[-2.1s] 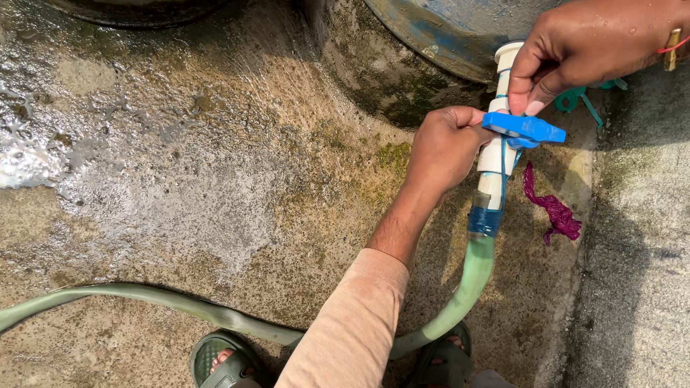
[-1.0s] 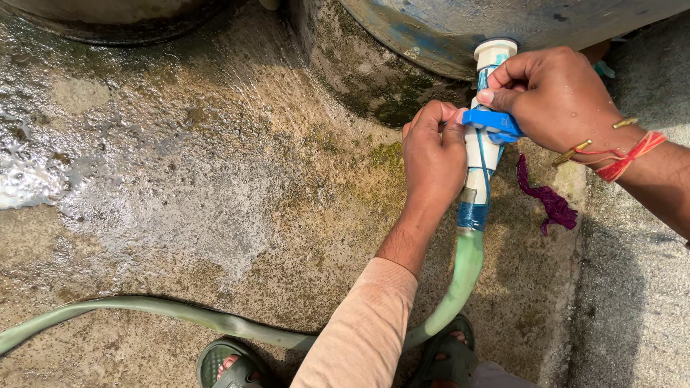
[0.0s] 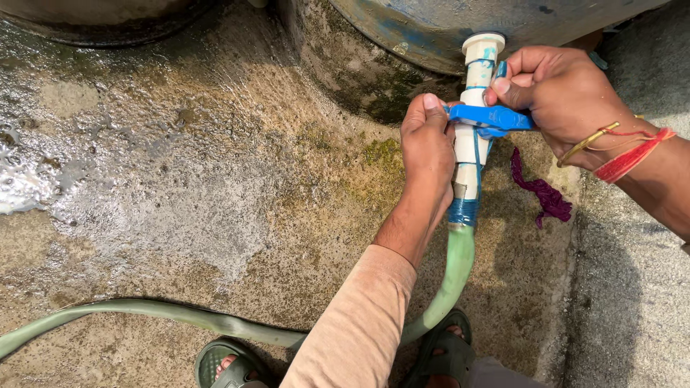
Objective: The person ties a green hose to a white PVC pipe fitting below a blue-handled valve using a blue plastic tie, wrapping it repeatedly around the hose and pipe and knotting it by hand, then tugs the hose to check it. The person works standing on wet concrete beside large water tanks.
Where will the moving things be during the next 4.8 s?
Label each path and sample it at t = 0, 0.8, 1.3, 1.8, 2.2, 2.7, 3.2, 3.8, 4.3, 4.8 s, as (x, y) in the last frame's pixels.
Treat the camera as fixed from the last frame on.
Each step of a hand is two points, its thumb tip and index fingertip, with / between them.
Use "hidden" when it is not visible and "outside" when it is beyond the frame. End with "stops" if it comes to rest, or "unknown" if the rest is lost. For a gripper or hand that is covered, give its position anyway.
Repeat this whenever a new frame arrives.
left hand: (431, 93)/(449, 106) (457, 76)/(446, 87) (462, 117)/(466, 95) (463, 108)/(466, 105) (457, 112)/(463, 93) (463, 105)/(464, 118) (455, 104)/(450, 115) (455, 106)/(463, 107) (464, 97)/(460, 95) (466, 96)/(467, 104)
right hand: (497, 83)/(498, 90) (476, 106)/(468, 108) (478, 92)/(477, 97) (477, 103)/(477, 102) (482, 100)/(503, 107) (502, 95)/(485, 82) (498, 108)/(454, 102) (505, 114)/(462, 106) (474, 104)/(479, 75) (487, 113)/(471, 109)

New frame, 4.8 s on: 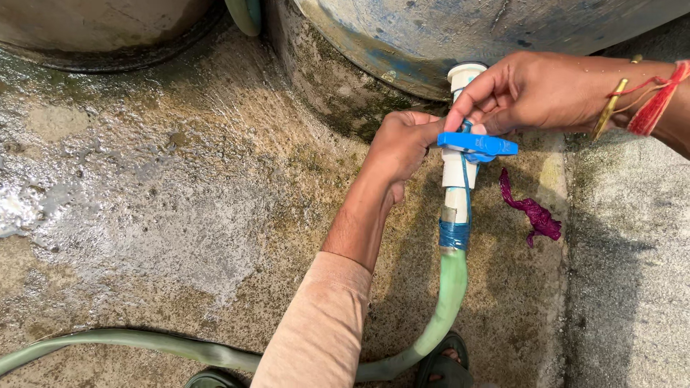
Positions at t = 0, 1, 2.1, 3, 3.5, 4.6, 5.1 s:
green hose: (239, 360) (239, 360) (255, 372) (256, 387) (261, 378) (259, 378) outside
blue valve handle: (478, 144) (478, 144) (478, 132) (480, 138) (474, 145) (495, 160) (495, 160)
left hand: (453, 120)/(454, 128) (436, 143)/(439, 160) (427, 181)/(458, 221) (482, 229)/(462, 236) (416, 191)/(457, 229) (440, 284)/(416, 276) (423, 301)/(415, 297)
right hand: (473, 137)/(459, 133) (492, 119)/(494, 114) (420, 110)/(510, 104) (437, 160)/(474, 132) (444, 184)/(458, 104) (436, 214)/(401, 230) (457, 188)/(422, 238)

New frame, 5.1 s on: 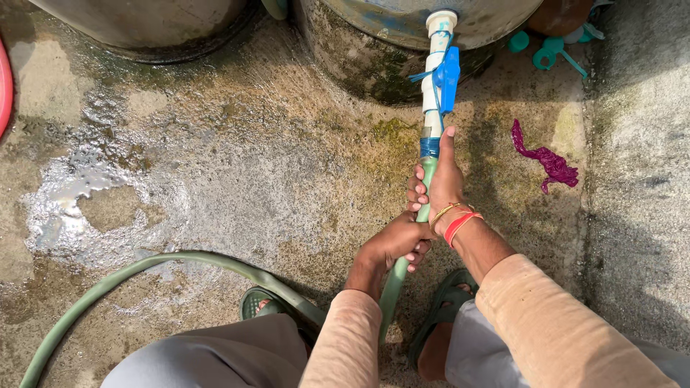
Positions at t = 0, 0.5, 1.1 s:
green hose: (289, 295) (292, 281) (241, 266)
left hand: (433, 236)/(428, 233) (443, 259)/(442, 246) outside
right hand: (456, 129)/(427, 175) (456, 129)/(428, 181) (455, 276)/(457, 289)

